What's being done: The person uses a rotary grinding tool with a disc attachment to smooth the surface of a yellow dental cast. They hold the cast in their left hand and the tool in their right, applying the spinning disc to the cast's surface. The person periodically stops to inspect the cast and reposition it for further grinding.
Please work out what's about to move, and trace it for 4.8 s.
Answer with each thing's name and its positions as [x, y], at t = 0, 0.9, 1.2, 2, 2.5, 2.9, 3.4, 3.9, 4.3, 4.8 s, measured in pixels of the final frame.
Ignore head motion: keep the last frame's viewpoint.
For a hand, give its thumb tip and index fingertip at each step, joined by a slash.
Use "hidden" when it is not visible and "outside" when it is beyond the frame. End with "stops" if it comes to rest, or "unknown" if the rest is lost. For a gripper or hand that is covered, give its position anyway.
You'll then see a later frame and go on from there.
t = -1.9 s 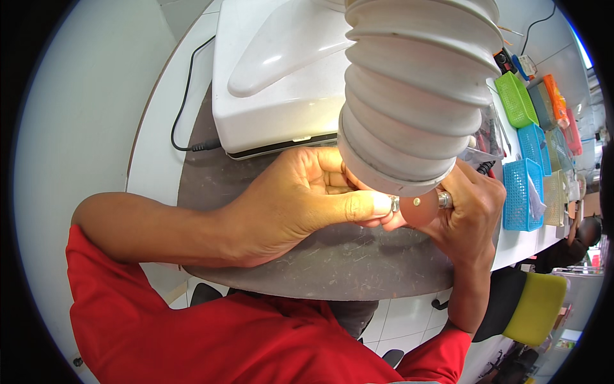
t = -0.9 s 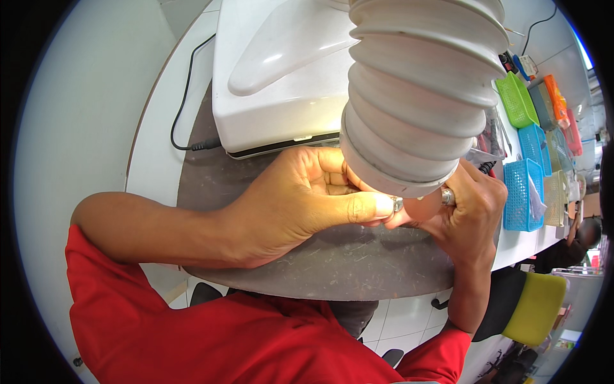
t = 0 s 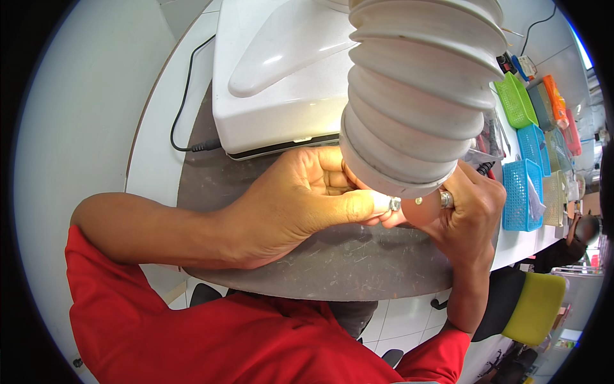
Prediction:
left hand: [384, 208]/[396, 189] [379, 217]/[393, 171] [386, 205]/[397, 185] [386, 207]/[398, 187] [381, 215]/[394, 172] [382, 211]/[393, 177] [387, 214]/[398, 175] stops
right hand: [384, 208]/[439, 188] [404, 196]/[429, 171] [404, 195]/[428, 172] [401, 199]/[430, 177] [383, 207]/[444, 191] [382, 212]/[443, 192] [416, 186]/[430, 175] [417, 186]/[430, 177] [417, 185]/[431, 176] [387, 205]/[440, 186]

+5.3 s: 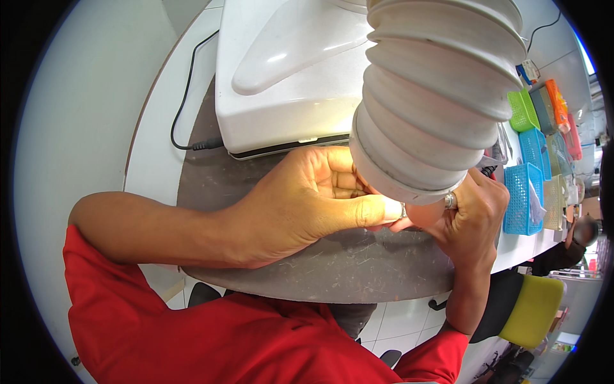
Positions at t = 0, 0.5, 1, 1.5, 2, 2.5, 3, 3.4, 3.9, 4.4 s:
left hand: [393, 222]/[404, 178] [391, 221]/[402, 181] [395, 218]/[407, 185] [394, 218]/[407, 182] [392, 217]/[404, 183] [394, 216]/[407, 184] [392, 216]/[402, 176] [393, 221]/[407, 185] [395, 220]/[407, 190] [393, 220]/[403, 183]
right hand: [392, 204]/[444, 188] [387, 207]/[443, 188] [393, 196]/[449, 192] [389, 202]/[449, 192] [406, 191]/[442, 182] [407, 197]/[445, 174] [392, 220]/[437, 177] [392, 213]/[436, 182] [387, 216]/[445, 191] [406, 199]/[438, 180]

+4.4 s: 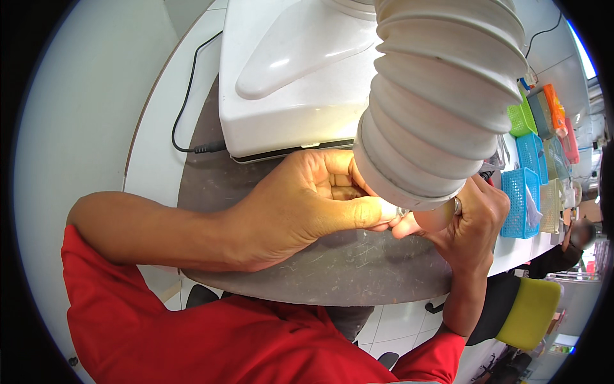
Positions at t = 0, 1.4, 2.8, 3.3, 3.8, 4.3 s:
left hand: [391, 224]/[402, 188] [390, 226]/[400, 185] [389, 224]/[399, 192] [387, 223]/[397, 195] [386, 222]/[397, 198] [386, 224]/[396, 200]
right hand: [404, 203]/[436, 185] [382, 219]/[453, 203] [385, 213]/[452, 201] [386, 218]/[451, 202] stops

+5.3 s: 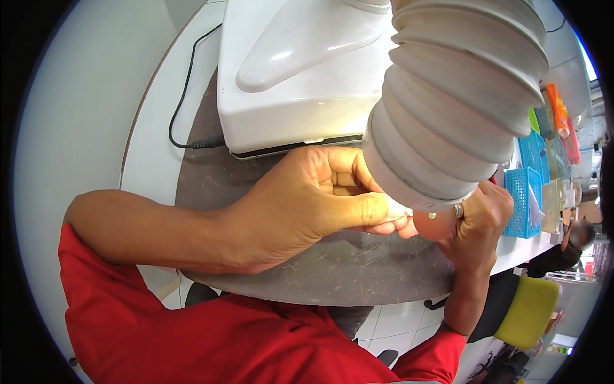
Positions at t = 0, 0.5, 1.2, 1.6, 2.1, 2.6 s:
rotary grinding handpiece with disc: [457, 210] [500, 194] [516, 188] [501, 197] [503, 201] [506, 215]
small metal dental bridge framework: [409, 211] [396, 205] [377, 202] [374, 203] [383, 211] [386, 202]
left hand: [392, 222]/[404, 192] [394, 212]/[399, 180] [378, 202]/[380, 188] [368, 203]/[370, 175] [378, 216]/[381, 189] [370, 213]/[378, 182]
right hand: [393, 218]/[455, 199] [441, 195]/[488, 188] [513, 184]/[516, 174] [497, 191]/[503, 170] [505, 193]/[511, 176] [420, 227]/[429, 202]

